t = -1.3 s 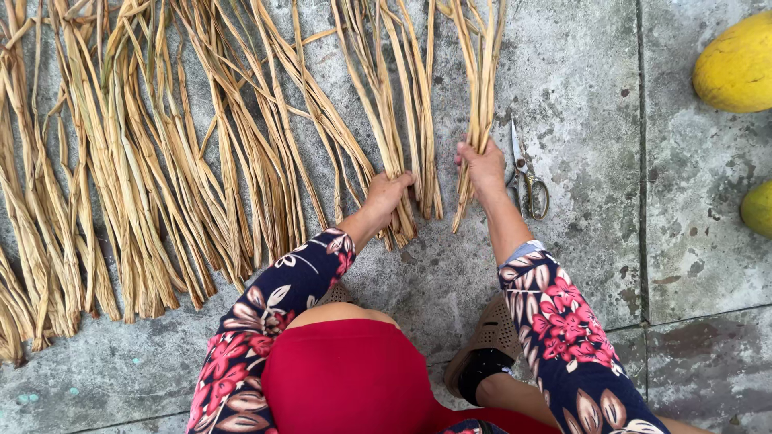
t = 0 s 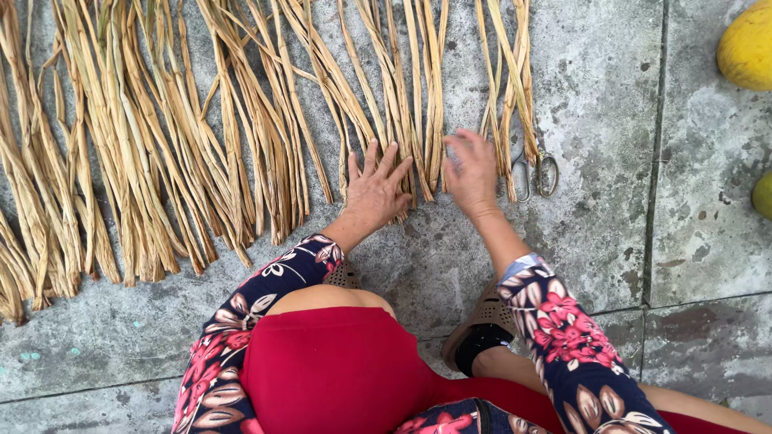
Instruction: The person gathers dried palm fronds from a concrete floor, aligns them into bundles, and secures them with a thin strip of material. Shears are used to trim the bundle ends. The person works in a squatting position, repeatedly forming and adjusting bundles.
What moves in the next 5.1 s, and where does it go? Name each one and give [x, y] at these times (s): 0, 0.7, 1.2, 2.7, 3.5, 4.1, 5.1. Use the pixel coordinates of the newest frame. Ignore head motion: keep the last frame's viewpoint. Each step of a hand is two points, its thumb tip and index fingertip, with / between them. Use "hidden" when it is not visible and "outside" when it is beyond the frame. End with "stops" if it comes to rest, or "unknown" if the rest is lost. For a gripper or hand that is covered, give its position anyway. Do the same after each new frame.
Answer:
small bundle of dried fronds: [511, 78] [511, 78] [511, 78] [511, 78] [511, 78] [511, 78] [507, 59]
bundle of dried fronds: [413, 90] [412, 84] [405, 77] [408, 84] stops
bundle of dried fronds: [344, 96] [344, 96] [331, 118] [326, 117] stops
thin bunch of dried fronds: hidden [277, 139] [277, 139] [277, 139] [277, 143] [263, 132] [262, 137]
left hand: [408, 200]/[411, 160] [359, 181]/[348, 159] [340, 169]/[332, 145] [221, 184]/[207, 177] [303, 204]/[284, 199] [330, 201]/[321, 177] [375, 273]/[379, 267]
right hand: [449, 163]/[449, 141] [409, 180]/[411, 158] [395, 180]/[397, 155] [392, 195]/[390, 175] [378, 206]/[372, 180] [399, 189]/[397, 165] [480, 142]/[501, 127]

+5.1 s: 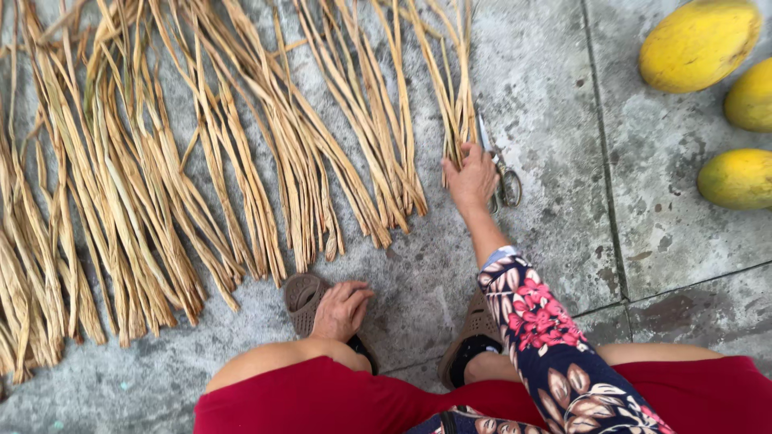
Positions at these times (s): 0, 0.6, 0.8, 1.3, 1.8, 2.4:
small bundle of dried fronds: [456, 90] [455, 83] [455, 87] [455, 96] [425, 95] [425, 95]
left hand: [364, 302]/[367, 295] [362, 297]/[365, 291] [361, 298]/[364, 292] [361, 301]/[364, 296] [379, 298]/[381, 291] [505, 190]/[497, 182]
right hand: [448, 165]/[466, 149] [438, 164]/[453, 156] [429, 165]/[439, 162] [457, 161]/[471, 147] [489, 182]/[510, 168] [542, 138]/[538, 135]

